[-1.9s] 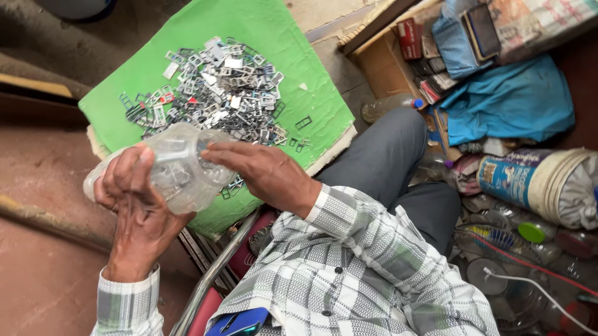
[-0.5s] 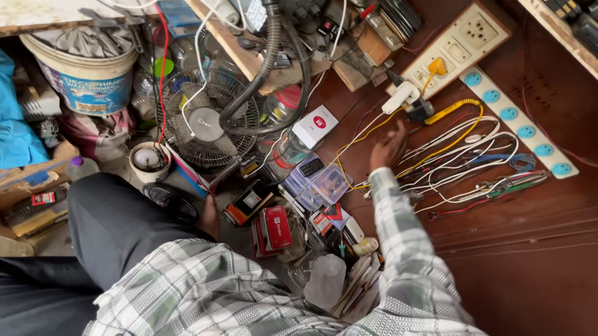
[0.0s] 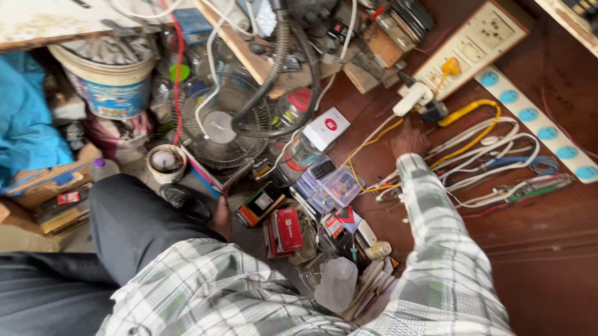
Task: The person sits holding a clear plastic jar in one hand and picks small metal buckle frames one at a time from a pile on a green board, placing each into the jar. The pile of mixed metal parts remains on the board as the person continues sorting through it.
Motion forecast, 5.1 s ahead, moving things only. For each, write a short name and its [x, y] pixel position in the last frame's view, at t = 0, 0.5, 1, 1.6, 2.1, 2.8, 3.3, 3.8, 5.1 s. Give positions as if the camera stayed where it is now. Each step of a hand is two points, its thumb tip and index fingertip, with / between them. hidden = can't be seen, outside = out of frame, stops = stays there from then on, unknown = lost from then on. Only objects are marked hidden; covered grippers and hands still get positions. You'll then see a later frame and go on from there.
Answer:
right hand: [391, 134]/[407, 109] [258, 188]/[246, 190] outside outside outside outside outside outside outside

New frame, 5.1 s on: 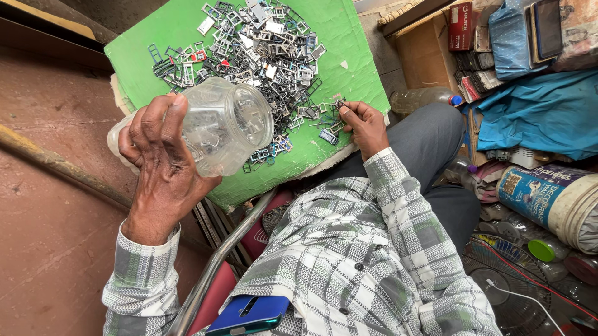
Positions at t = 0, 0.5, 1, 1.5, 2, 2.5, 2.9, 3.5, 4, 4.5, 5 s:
clear plastic jar: [206, 129] [203, 127] [202, 126] [199, 125] [200, 125] [196, 124] [194, 124] [200, 125] [199, 127] [196, 125] [186, 120]
small bunch of metal frames: hidden hidden hidden hidden hidden [318, 123] [314, 123] [308, 122] [306, 112] [275, 108] hidden
left hand: [221, 181]/[183, 100] [219, 178]/[178, 98] [217, 177]/[179, 99] [215, 174]/[176, 96] [215, 173]/[176, 96] [213, 172]/[175, 95] [211, 173]/[173, 96] [218, 172]/[182, 95] [219, 176]/[192, 99] [219, 170]/[189, 97] [212, 170]/[167, 92]
right hand: [338, 105]/[336, 103] [336, 126]/[327, 107] [315, 127]/[322, 112] [327, 132]/[323, 119] [308, 135]/[309, 120] [314, 142]/[323, 101] [323, 144]/[332, 98] [301, 140]/[310, 103] [311, 121]/[311, 108] [288, 122]/[279, 106] [293, 97]/[285, 76]

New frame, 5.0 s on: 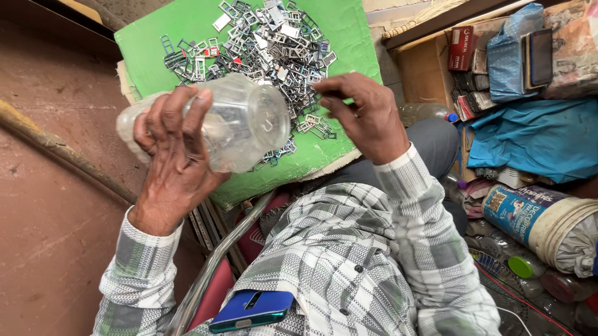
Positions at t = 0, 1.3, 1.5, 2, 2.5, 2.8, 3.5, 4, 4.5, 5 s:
clear plastic jar: [215, 124] [217, 128] [221, 129] [223, 129] [225, 131] [224, 129] [216, 123] stops
left hand: [230, 174]/[205, 97] [229, 176]/[210, 100] [231, 175]/[216, 101] [234, 178]/[222, 102] [238, 181]/[226, 104] [240, 177]/[220, 102] [233, 167]/[200, 95] [234, 168]/[199, 95] [236, 167]/[200, 95] [234, 170]/[206, 98]
right hand: [318, 110]/[315, 90] [318, 146]/[325, 110] [311, 143]/[311, 118] [317, 139]/[318, 127] [323, 127]/[321, 118] [304, 128]/[297, 92] [290, 96]/[307, 45] [292, 135]/[290, 98] [343, 112]/[324, 73] [340, 122]/[321, 96]

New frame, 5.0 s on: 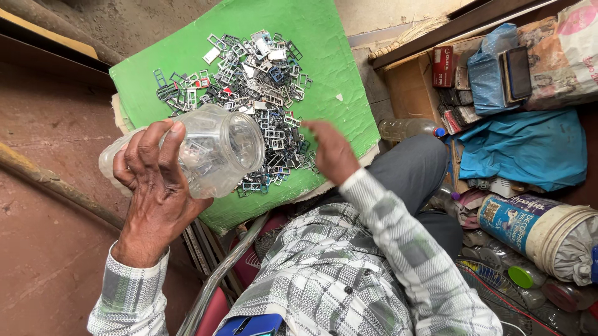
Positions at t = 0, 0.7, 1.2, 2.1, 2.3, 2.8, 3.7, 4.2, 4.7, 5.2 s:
clear plastic jar: [195, 153] [195, 154] [198, 154] [208, 159] [207, 160] [202, 155] [118, 133] [129, 140] [98, 132] [97, 131]
left hand: [216, 195]/[181, 130] [216, 194]/[179, 132] [215, 198]/[179, 130] [222, 207]/[194, 135] [222, 203]/[195, 136] [217, 202]/[186, 133] [172, 176]/[52, 126] [174, 179]/[64, 134] [151, 174]/[19, 131] [144, 185]/[35, 163]
right hand: [324, 142]/[303, 118] [318, 107]/[303, 88] [306, 98]/[272, 59] [316, 164]/[309, 147] [329, 158]/[328, 130] [261, 177]/[281, 121] [288, 179]/[307, 121] [273, 161]/[282, 108] [285, 168]/[290, 116] [330, 159]/[322, 138]

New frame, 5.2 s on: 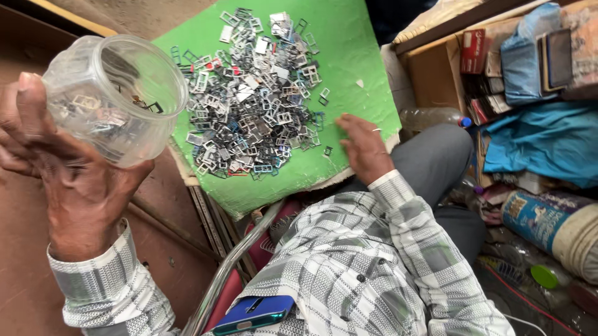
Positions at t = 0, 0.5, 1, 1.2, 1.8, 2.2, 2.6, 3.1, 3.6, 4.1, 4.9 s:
clear plastic jar: [108, 101] [140, 106] [152, 105] [152, 107] [159, 110] [161, 109] [161, 110] [165, 110] stops
left hand: [156, 160]/[46, 127] [176, 162]/[72, 116] [185, 152]/[84, 110] [186, 152]/[86, 104] [195, 159]/[98, 99] [191, 164]/[99, 101] [195, 165]/[101, 102] [196, 166]/[105, 101] [197, 165]/[102, 95] [198, 165]/[98, 103] [197, 162]/[110, 106]
right hand: [344, 142]/[337, 119] [358, 147]/[346, 134] [336, 141]/[331, 120] [340, 142]/[328, 127] [347, 146]/[321, 127] [343, 153]/[315, 137] [341, 151]/[323, 134] [335, 152]/[307, 132] [339, 144]/[315, 134] [334, 140]/[315, 128] [330, 144]/[339, 138]

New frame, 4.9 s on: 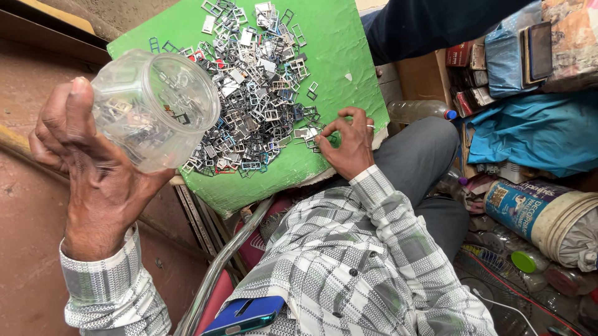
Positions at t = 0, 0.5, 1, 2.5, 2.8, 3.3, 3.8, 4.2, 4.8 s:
clear plastic jar: [148, 111] [151, 112] [154, 111] [155, 112] [160, 112] [182, 125] [208, 132] [209, 135] [220, 135]
small bunch of metal frames: [310, 136] [311, 133] [316, 138] [330, 129] [312, 129] [316, 129] [329, 116] [329, 118] hidden
left hand: [182, 162]/[83, 105] [188, 161]/[88, 96] [191, 163]/[93, 96] [191, 159]/[89, 96] [198, 161]/[98, 93] [213, 172]/[142, 107] [223, 184]/[197, 110] [225, 185]/[204, 110] [237, 184]/[213, 113]
right hand: [320, 140]/[329, 134] [317, 140]/[323, 127] [312, 148]/[318, 130] [323, 135]/[329, 105] [299, 147]/[315, 110] [316, 139]/[318, 117] [323, 113]/[320, 99] [332, 113]/[325, 101] [285, 148]/[267, 124]

